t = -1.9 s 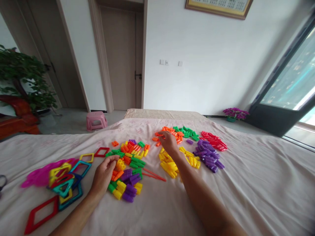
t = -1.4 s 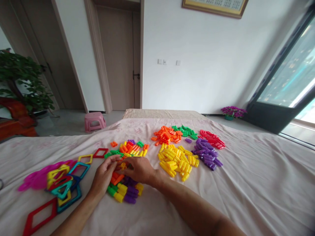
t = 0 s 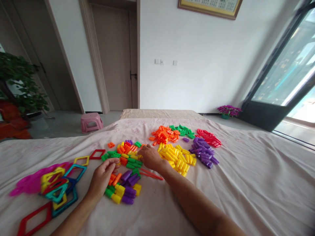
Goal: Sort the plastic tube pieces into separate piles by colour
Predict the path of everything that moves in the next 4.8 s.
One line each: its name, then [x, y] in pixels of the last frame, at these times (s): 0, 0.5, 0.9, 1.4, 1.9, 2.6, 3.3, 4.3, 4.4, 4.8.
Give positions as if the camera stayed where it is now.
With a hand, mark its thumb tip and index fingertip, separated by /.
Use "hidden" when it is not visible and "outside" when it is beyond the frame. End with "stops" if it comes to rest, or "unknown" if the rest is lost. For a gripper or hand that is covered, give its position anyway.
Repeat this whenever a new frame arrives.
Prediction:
bunch of green tubes: [134, 164] [134, 164] [134, 164] [134, 164] [136, 167] [138, 157] [154, 132] [174, 128] hidden hidden
left hand: [117, 162]/[118, 160] [117, 163]/[118, 161] [118, 163]/[119, 161] [119, 164]/[121, 162] [128, 180]/[132, 174] [127, 174]/[128, 166] [121, 170]/[125, 163] [114, 164]/[115, 162] stops
right hand: [141, 159]/[138, 156] [144, 155]/[143, 152] [160, 149]/[159, 149] [139, 178]/[134, 168] [139, 177]/[137, 165] [144, 158]/[142, 155] [155, 136]/[156, 134] [174, 130]/[176, 128] [168, 133]/[169, 130] [134, 189]/[130, 177]

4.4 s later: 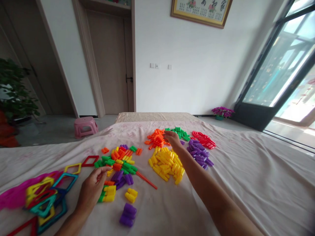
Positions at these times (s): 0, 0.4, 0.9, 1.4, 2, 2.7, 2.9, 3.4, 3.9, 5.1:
bunch of purple tubes: [128, 215] [128, 215] [129, 188] [152, 146] [191, 145] hidden hidden hidden hidden hidden
right hand: [163, 136]/[164, 133] [128, 197]/[124, 184] [126, 203]/[123, 186] [150, 150]/[149, 145] [192, 141]/[192, 140] [152, 151]/[148, 152] [140, 169]/[135, 169] [131, 182]/[130, 181] [132, 182]/[127, 175] [133, 176]/[131, 179]

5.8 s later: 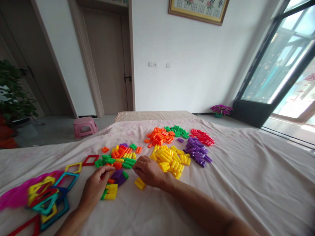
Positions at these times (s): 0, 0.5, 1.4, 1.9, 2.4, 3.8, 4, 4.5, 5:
purple tube piece: hidden hidden [148, 155] [161, 143] [176, 138] hidden hidden hidden hidden
purple tube piece: [117, 174] [117, 174] [117, 174] [117, 174] [117, 174] [117, 174] [119, 177] [128, 180] [138, 163]
left hand: [111, 171]/[113, 169] [111, 171]/[114, 169] [112, 171]/[114, 169] [111, 171]/[112, 168] [111, 171]/[112, 169] [114, 170]/[115, 160] [115, 170]/[114, 159] [119, 172]/[121, 169] [118, 173]/[121, 170]
right hand: [136, 170]/[134, 171] [136, 172]/[133, 173] [149, 151]/[146, 151] [164, 142]/[162, 145] [177, 135]/[174, 134] [128, 184]/[117, 173] [123, 192]/[117, 175] [127, 189]/[125, 179] [138, 159]/[137, 157]

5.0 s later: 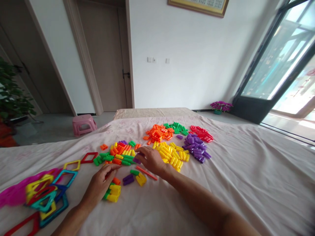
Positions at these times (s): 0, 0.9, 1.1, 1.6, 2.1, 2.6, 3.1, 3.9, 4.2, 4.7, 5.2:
purple tube piece: [136, 160] [172, 138] [180, 140] [179, 142] [178, 144] stops
purple tube piece: [128, 180] [128, 180] [128, 180] [128, 180] [128, 180] [117, 182] [115, 183] [117, 183] [116, 183] [123, 166] [124, 167]
left hand: [117, 170]/[120, 167] [117, 170]/[120, 168] [117, 170]/[120, 168] [117, 170]/[120, 168] [112, 169]/[117, 167] [110, 170]/[116, 168] [107, 174]/[116, 171] [108, 173]/[107, 181] [107, 174]/[108, 179] [108, 171]/[112, 165] [116, 168]/[107, 152]
right hand: [136, 156]/[135, 154] [172, 133]/[172, 136] [182, 135]/[182, 138] [166, 136]/[163, 137] [135, 171]/[132, 170] [128, 183]/[126, 178] [127, 183]/[125, 179] [128, 183]/[125, 181] [128, 181]/[125, 180] [133, 166]/[131, 163] [133, 167]/[130, 164]

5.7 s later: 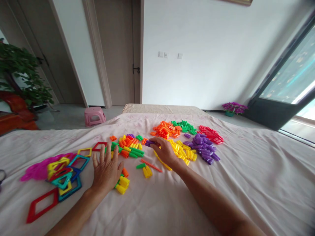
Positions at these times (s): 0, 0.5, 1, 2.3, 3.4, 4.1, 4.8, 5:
purple tube piece: [150, 143] [176, 132] hidden hidden hidden hidden hidden hidden
bunch of yellow tubes: [123, 186] [123, 186] [123, 186] [122, 187] [171, 141] hidden hidden hidden
bunch of green tubes: [116, 181] [116, 181] [116, 181] [116, 181] [116, 181] [116, 181] [121, 186] [122, 187]
left hand: [121, 160]/[119, 147] [121, 161]/[120, 149] [120, 161]/[121, 149] [120, 161]/[122, 151] [123, 162]/[125, 161] [116, 154]/[120, 155] [116, 152]/[122, 155] [117, 153]/[122, 155]
right hand: [151, 145]/[149, 142] [178, 132]/[174, 130] [198, 128]/[197, 125] [128, 188]/[124, 186] [177, 137]/[172, 131] [140, 173]/[128, 170] [125, 192]/[119, 183] [125, 192]/[120, 186]

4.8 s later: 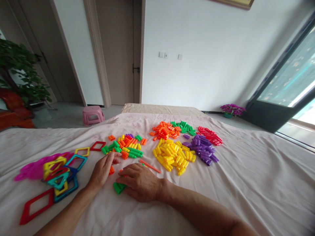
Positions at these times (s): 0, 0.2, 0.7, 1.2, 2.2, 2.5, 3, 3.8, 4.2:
bunch of green tubes: [119, 187] [120, 189] [124, 180] [128, 176] [169, 133] [181, 131] [184, 128] hidden hidden
pair of yellow tubes: [146, 173] [146, 173] [146, 173] [146, 173] [146, 173] [146, 173] [146, 173] [145, 173] [157, 151]
left hand: [114, 152]/[120, 155] [115, 153]/[121, 155] [119, 157]/[122, 157] [120, 158]/[124, 157] [121, 159]/[123, 160] [121, 160]/[123, 161] [121, 160]/[123, 160] [116, 157]/[119, 157] [115, 156]/[117, 156]
right hand: [123, 193]/[117, 184] [123, 193]/[118, 186] [127, 184]/[122, 176] [130, 179]/[125, 173] [169, 136]/[170, 127] [180, 133]/[183, 127] [182, 130]/[181, 125] [143, 182]/[136, 171] [156, 153]/[151, 148]

